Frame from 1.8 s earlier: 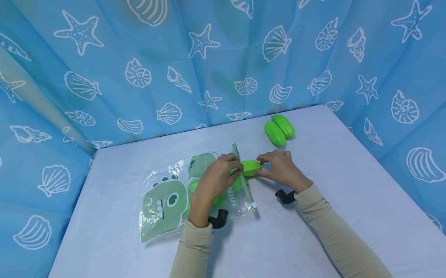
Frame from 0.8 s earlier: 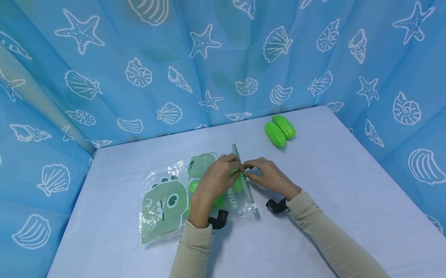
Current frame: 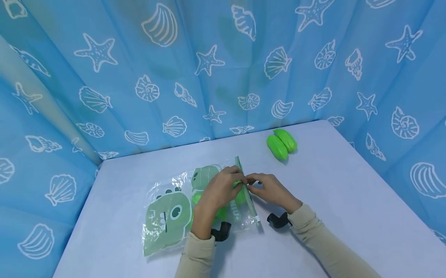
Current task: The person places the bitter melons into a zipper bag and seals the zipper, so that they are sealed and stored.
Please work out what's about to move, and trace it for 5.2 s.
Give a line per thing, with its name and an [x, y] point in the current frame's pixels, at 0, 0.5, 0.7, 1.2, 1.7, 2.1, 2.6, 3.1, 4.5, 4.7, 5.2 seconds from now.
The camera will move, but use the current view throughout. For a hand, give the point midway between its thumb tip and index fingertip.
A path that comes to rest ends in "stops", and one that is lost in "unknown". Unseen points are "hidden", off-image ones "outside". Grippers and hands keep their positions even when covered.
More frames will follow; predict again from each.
green bitter melon: [277, 148] [277, 148] [277, 148] [277, 147] [277, 147] [275, 149] [270, 156] [267, 165] [254, 181] [252, 182] [248, 184]
right hand: [248, 181] [266, 162] [281, 149] [285, 150] [285, 153] [289, 150] [288, 152] [284, 159] [265, 174] [263, 174] [257, 177]

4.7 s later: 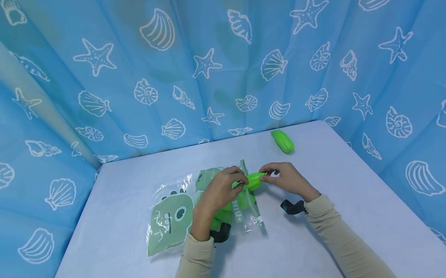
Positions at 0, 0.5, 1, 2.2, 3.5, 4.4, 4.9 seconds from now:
green bitter melon: [283, 141] [283, 141] [283, 141] [283, 141] [284, 140] [279, 144] [273, 157]
right hand: [261, 174] [256, 177] [251, 180] [256, 172] [288, 145] [289, 148] [286, 158]

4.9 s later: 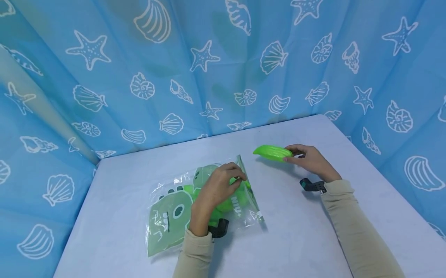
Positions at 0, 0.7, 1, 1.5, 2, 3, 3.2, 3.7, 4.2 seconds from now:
green bitter melon: [272, 153] [266, 172] [263, 175] [255, 180] [251, 181] [246, 182] [243, 183] [240, 184] [237, 184]
right hand: [285, 154] [278, 167] [273, 171] [264, 177] [260, 178] [251, 180] [248, 180] [246, 180] [245, 178]

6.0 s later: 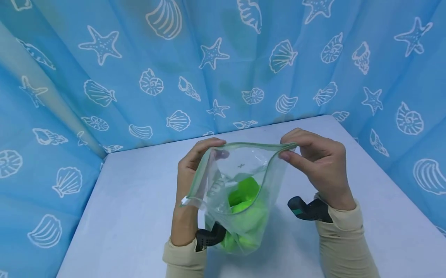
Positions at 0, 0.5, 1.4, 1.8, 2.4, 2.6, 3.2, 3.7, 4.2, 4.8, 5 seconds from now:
clear zipper bag with green dinosaur print: [240, 197] [252, 184] [245, 181] [243, 183] [247, 183] [247, 183] [249, 187] stops
left hand: [221, 148] [201, 167] [188, 153] [190, 157] stops
right hand: [283, 152] [299, 131] [274, 147] [197, 159] [214, 156] [222, 155] [247, 155] [260, 154] [274, 153] [289, 153] [292, 153]

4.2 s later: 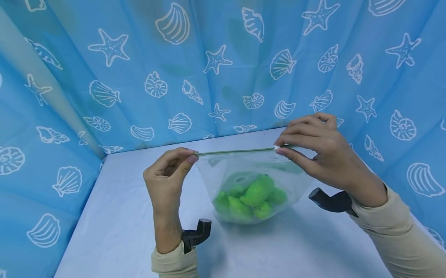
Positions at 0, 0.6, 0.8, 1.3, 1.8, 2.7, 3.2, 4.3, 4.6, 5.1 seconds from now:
clear zipper bag with green dinosaur print: [254, 185] [255, 185] [255, 185] [257, 186] [256, 185] [259, 187] [260, 187] [257, 187] [259, 193] [259, 188]
left hand: [198, 154] [198, 154] [197, 154] [198, 154] [197, 154] [198, 155] [198, 154] [196, 154] [198, 155] [196, 171]
right hand: [279, 150] [293, 150] [296, 150] [304, 151] [308, 152] [320, 156] [327, 156] [293, 182] [288, 201] [284, 176]

